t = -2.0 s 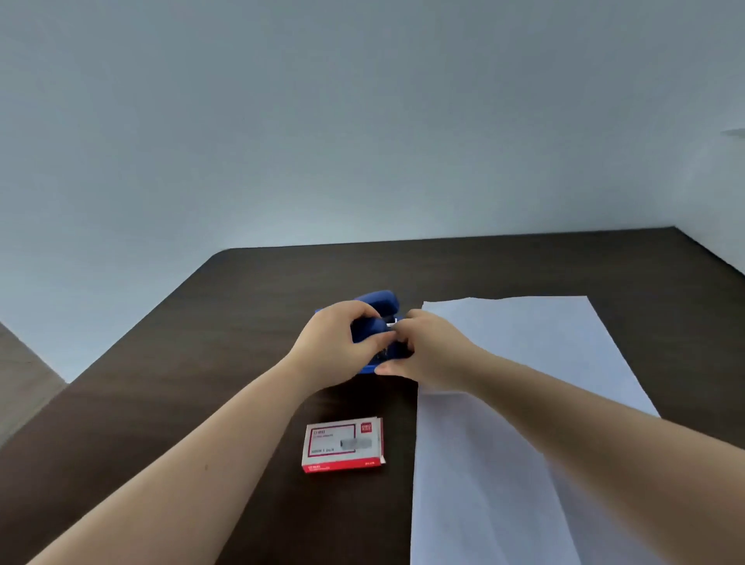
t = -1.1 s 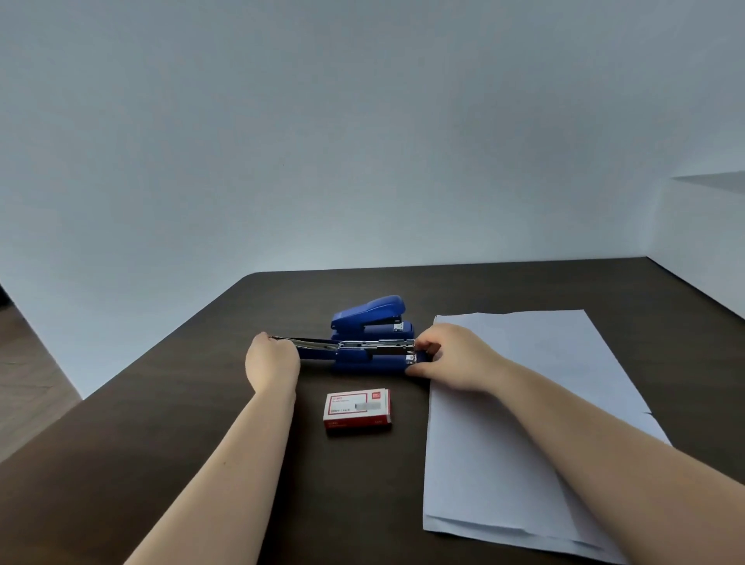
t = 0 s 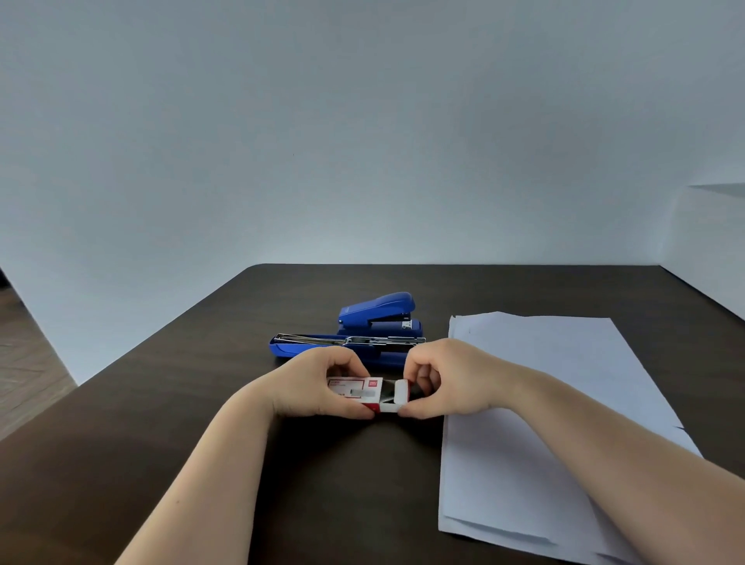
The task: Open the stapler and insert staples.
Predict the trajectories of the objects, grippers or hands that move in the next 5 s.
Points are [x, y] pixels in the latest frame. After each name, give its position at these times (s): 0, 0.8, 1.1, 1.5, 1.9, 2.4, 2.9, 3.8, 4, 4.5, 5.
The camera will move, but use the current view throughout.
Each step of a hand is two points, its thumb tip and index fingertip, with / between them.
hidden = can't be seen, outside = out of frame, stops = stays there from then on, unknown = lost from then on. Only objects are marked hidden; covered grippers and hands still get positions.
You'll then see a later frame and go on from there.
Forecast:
red and white staple box: [362, 394] [365, 394] [372, 393] [373, 393] stops
small strip of staples: hidden [388, 392] [406, 331] [418, 316] [397, 330] [395, 334] [382, 341] [381, 339] [378, 339] hidden hidden
left hand: [376, 411]/[374, 379] [371, 409]/[369, 378] [375, 405]/[376, 370] [375, 386]/[375, 352] [353, 330]/[348, 326] [355, 328]/[352, 326] [337, 323]/[340, 323] [334, 324]/[339, 324] [335, 325]/[340, 325] [318, 326]/[326, 318] [316, 351]/[303, 313]
right hand: [396, 409]/[403, 386] [391, 390]/[384, 390] [409, 328]/[407, 329] [423, 321]/[421, 310] [397, 330]/[383, 321] [394, 333]/[384, 320] [391, 338]/[377, 332] [390, 335]/[378, 326] [389, 336]/[377, 330] [379, 351]/[367, 344] [410, 314]/[400, 310]

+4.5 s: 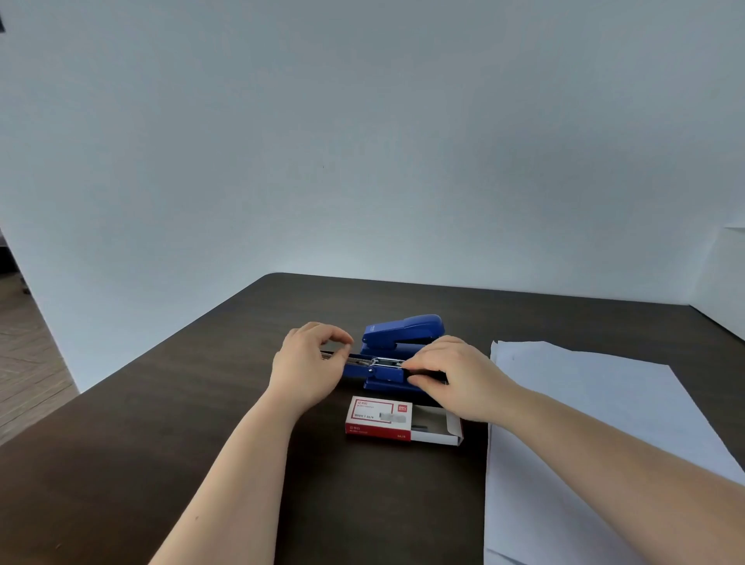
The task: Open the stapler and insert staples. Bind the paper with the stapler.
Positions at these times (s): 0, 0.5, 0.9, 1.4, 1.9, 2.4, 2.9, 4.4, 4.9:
blue stapler: [387, 375] [392, 373] [429, 371] [444, 367] [444, 364] [450, 364] [462, 370] [462, 385] [462, 385]
white paper sheet: [602, 452] [602, 452] [602, 452] [593, 455] [609, 456] [603, 462] [601, 467] [643, 481] [702, 496]
left hand: [345, 344]/[354, 336] [342, 370]/[329, 329] [411, 317]/[401, 285] [451, 381]/[447, 351] [447, 375]/[446, 352] [455, 380]/[455, 356] [474, 313]/[465, 345] [492, 318]/[494, 328] [526, 305]/[522, 326]
right hand: [409, 376]/[395, 367] [445, 340]/[433, 335] [527, 338]/[519, 335] [521, 351]/[525, 337] [502, 340]/[499, 342] [491, 352]/[488, 356] [488, 353]/[484, 356] [535, 327]/[533, 333] [561, 316]/[574, 285]

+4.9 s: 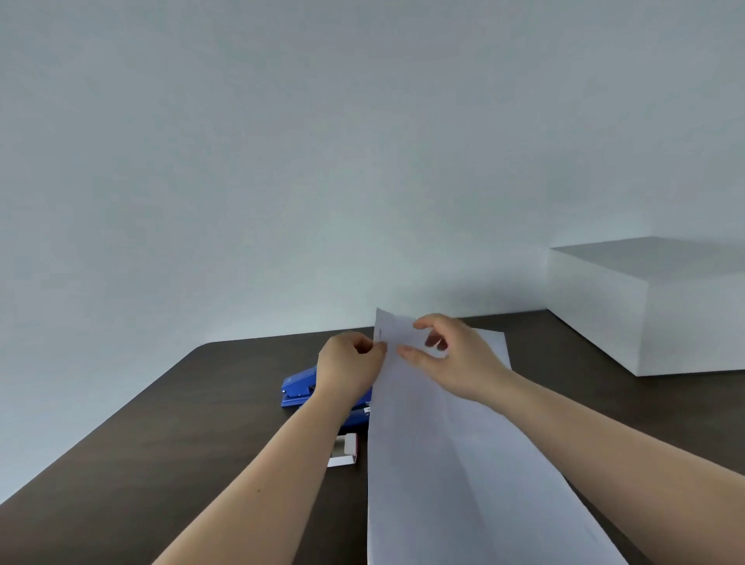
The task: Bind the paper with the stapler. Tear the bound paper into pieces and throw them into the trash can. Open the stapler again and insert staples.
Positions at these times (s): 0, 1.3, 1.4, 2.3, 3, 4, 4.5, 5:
white paper sheet: [460, 448] [541, 515] [611, 532] hidden outside hidden hidden hidden
left hand: [382, 340]/[383, 357] [497, 358]/[488, 366] [546, 364]/[538, 384] outside outside outside [464, 443]/[461, 449] [347, 389]/[333, 375]
right hand: [397, 345]/[414, 319] [489, 444]/[467, 328] [507, 421]/[498, 376] outside outside outside [513, 443]/[510, 446] [450, 393]/[448, 405]

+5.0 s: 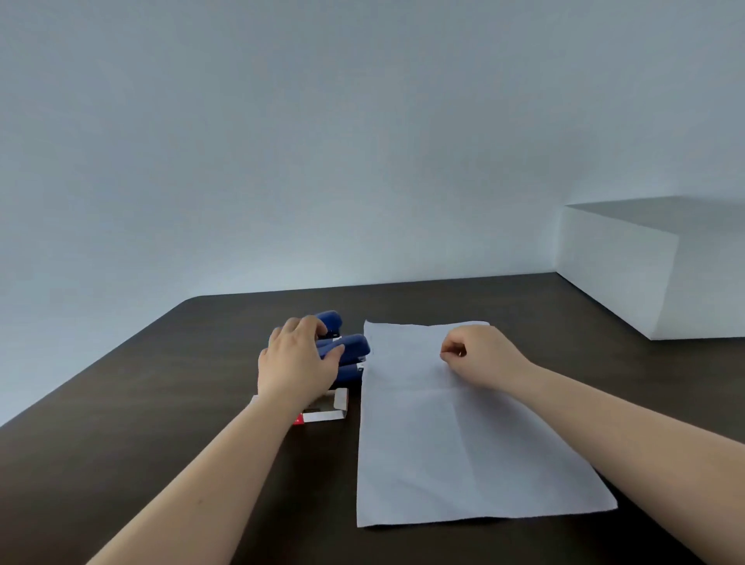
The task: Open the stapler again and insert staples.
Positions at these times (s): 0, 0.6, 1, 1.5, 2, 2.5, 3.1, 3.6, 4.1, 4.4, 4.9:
blue stapler: [341, 355] [356, 342] [376, 295] [371, 301] stops
blue stapler: [326, 324] [326, 324] [326, 324] [326, 324] [350, 347] [345, 348] [323, 358] [316, 357] [273, 357] stops
red and white staple box: [317, 408] [317, 408] [317, 408] [317, 408] [317, 408] [317, 408] [317, 408] [317, 408] [317, 408] [287, 411] [297, 407]
small strip of staples: hidden hidden hidden hidden [312, 408] [312, 408] [312, 408] [312, 408] [312, 408] [315, 402] [320, 393]
left hand: [339, 342]/[325, 327] [346, 335]/[340, 330] [380, 314]/[375, 305] [383, 293]/[370, 290] [364, 347]/[350, 331] [374, 329]/[358, 326] [239, 320]/[256, 319] [256, 341]/[267, 335] [306, 358]/[305, 369] [317, 380]/[313, 385] [318, 375]/[318, 381]
right hand: [450, 351]/[447, 362] [426, 347]/[416, 345] [424, 338]/[409, 335] [426, 338]/[410, 334] [426, 346]/[411, 338] [366, 367]/[369, 351] [375, 365]/[374, 349] [370, 357]/[370, 327] [314, 394]/[309, 395] [311, 400]/[303, 403] [329, 375]/[336, 393]

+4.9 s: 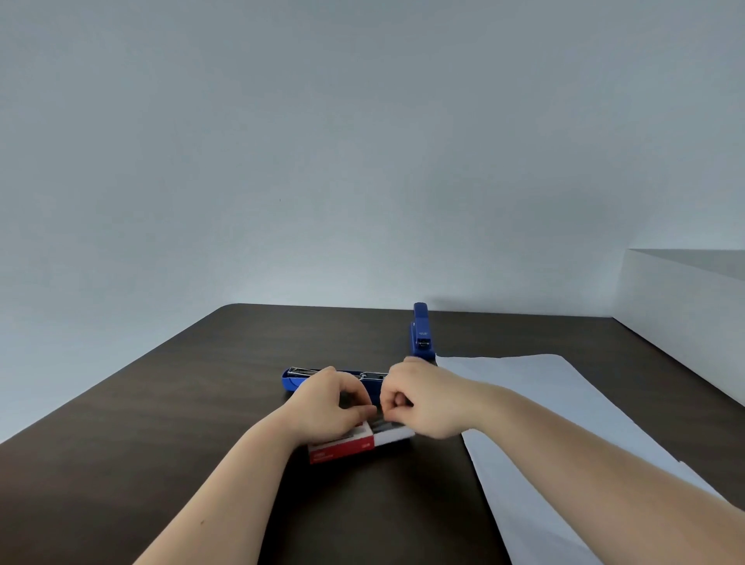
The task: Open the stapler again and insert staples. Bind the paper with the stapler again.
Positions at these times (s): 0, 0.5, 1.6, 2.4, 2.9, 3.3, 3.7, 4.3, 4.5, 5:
blue stapler: [365, 383] [365, 383] [365, 383] [378, 386] [375, 386] [392, 383] [427, 368] [425, 371] [423, 375] [436, 374]
red and white staple box: [359, 438] [374, 429] [383, 428] stops
white paper sheet: [565, 448] [565, 448] [565, 448] [565, 448] [565, 448] [565, 448] [565, 448] [563, 431] [561, 426] [572, 421]
small strip of staples: [384, 425] [401, 418] [393, 370] [407, 372] hidden hidden hidden hidden hidden hidden
left hand: [378, 404]/[376, 410] [404, 433]/[406, 406] [392, 381]/[391, 362] [353, 360]/[360, 359] [350, 385]/[349, 361] [332, 370]/[318, 327] [415, 330]/[410, 296] [439, 368]/[441, 354] [431, 370]/[439, 352] [445, 372]/[453, 354]
right hand: [393, 406]/[400, 427] [406, 402]/[406, 411] [396, 361]/[388, 359] [410, 368]/[401, 358] [405, 383]/[394, 375] [437, 334]/[428, 342] [470, 341]/[461, 342] [468, 360]/[475, 364] [468, 353]/[486, 367] [461, 363]/[477, 371]

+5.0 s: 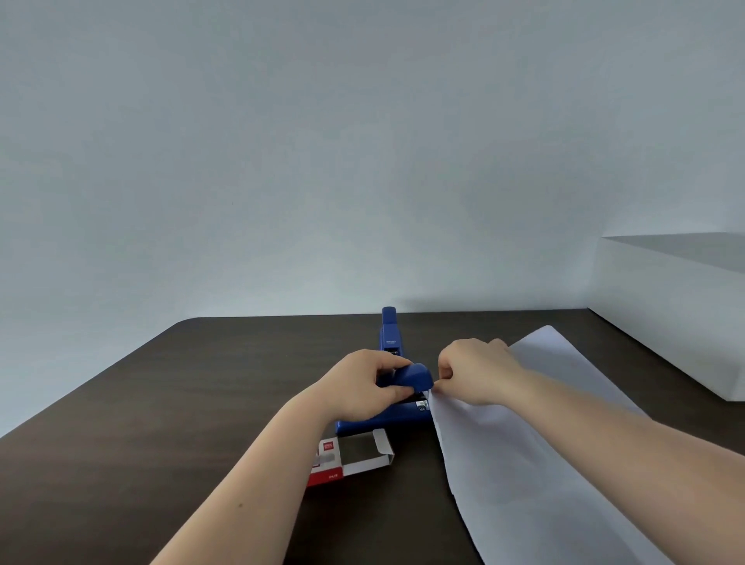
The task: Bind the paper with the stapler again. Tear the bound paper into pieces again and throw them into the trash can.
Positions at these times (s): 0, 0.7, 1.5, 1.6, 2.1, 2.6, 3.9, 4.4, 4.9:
blue stapler: [393, 397] [399, 399] [401, 394] [401, 394] [429, 392] [409, 402] [455, 437] stops
white paper sheet: [547, 443] [570, 443] [531, 452] [526, 452] [521, 460] [527, 476] [604, 479] outside [706, 368]
left hand: [411, 388]/[420, 366] [415, 388]/[424, 365] [413, 387]/[430, 361] [418, 385]/[431, 365] [403, 376]/[401, 368] [419, 356]/[421, 348] [482, 370]/[464, 366] [426, 320]/[426, 329] [464, 313]/[406, 287]
right hand: [430, 375]/[447, 382] [450, 377]/[456, 385] [434, 375]/[439, 386] [433, 375]/[442, 389] [445, 375]/[447, 400] [443, 383]/[434, 400] [488, 350]/[467, 337] [426, 440]/[460, 352] [618, 310]/[565, 312]

